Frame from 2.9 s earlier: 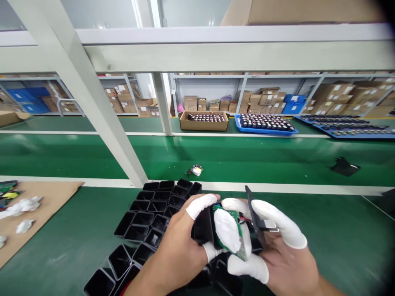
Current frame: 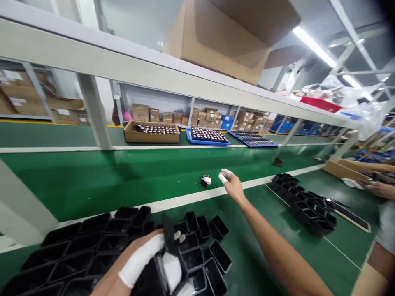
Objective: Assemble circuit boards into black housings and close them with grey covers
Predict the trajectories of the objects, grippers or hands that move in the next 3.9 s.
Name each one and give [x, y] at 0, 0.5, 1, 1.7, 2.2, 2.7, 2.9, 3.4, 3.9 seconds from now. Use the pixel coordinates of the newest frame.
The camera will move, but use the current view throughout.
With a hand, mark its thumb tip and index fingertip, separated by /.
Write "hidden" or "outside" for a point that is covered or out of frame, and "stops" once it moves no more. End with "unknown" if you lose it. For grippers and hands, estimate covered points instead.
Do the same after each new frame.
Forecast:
black charger housing: hidden hidden [164, 295] [241, 254] [251, 257] [222, 260] [210, 261] [185, 277] outside
green circuit board with wired cover: [206, 180] [212, 175] [240, 209] [234, 214] stops
right hand: [209, 178]/[209, 174] [210, 175]/[211, 171] [233, 214]/[230, 204] [254, 270]/[250, 248] [261, 272]/[255, 251] [234, 249]/[225, 238] [224, 252]/[215, 242] [202, 285]/[206, 246] [180, 277]/[178, 239]

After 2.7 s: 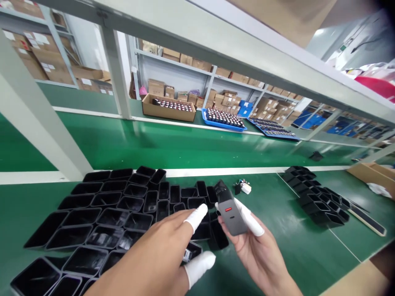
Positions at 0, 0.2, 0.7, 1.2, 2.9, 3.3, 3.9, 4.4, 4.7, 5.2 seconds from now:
black charger housing: [231, 215] [220, 214] [199, 217] [188, 234] [242, 146] stops
green circuit board with wired cover: [244, 187] [244, 187] [244, 187] [244, 187] [242, 185] [227, 163] [214, 167] [212, 175] [215, 189] [201, 204]
black charger housing: hidden hidden hidden hidden hidden [176, 212] [177, 194] [175, 199] [176, 205] [173, 206]
left hand: [202, 253]/[202, 212] [200, 249]/[203, 209] [201, 246]/[199, 200] [187, 241]/[207, 206] unknown
right hand: [244, 209]/[235, 201] [234, 210]/[225, 203] [212, 228]/[219, 201] [198, 213]/[197, 187] [239, 180]/[240, 180] [241, 157]/[224, 155] [227, 161]/[215, 161] [229, 166]/[218, 163] [234, 191]/[222, 174] [210, 221]/[230, 160]

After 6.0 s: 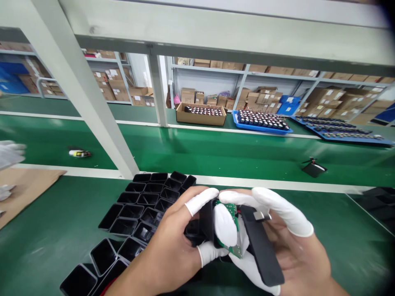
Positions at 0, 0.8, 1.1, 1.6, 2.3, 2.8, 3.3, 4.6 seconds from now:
green circuit board with wired cover: [228, 226] [226, 227] [226, 227] [216, 221] [218, 225] [217, 221] [214, 211] [218, 215]
left hand: [227, 242]/[225, 195] [225, 241]/[228, 197] [223, 241]/[231, 200] [224, 240]/[228, 196] [229, 241]/[227, 197] [226, 234]/[221, 195] [220, 227]/[215, 191] [220, 229]/[216, 196]

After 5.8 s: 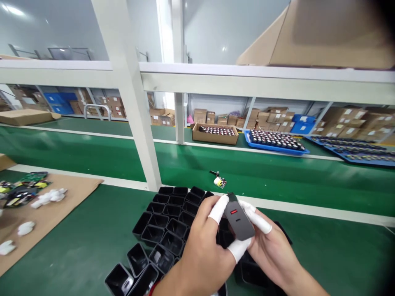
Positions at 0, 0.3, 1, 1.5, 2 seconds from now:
black charger housing: [237, 218] [273, 218] [330, 247] [305, 239] [293, 236]
left hand: [242, 232]/[233, 197] [244, 249]/[234, 204] [247, 238]/[239, 218] [246, 234]/[244, 223] [244, 241]/[244, 227]
right hand: [247, 209]/[238, 201] [284, 225]/[283, 207] [348, 249]/[336, 234] [314, 238]/[303, 226] [298, 232]/[287, 223]

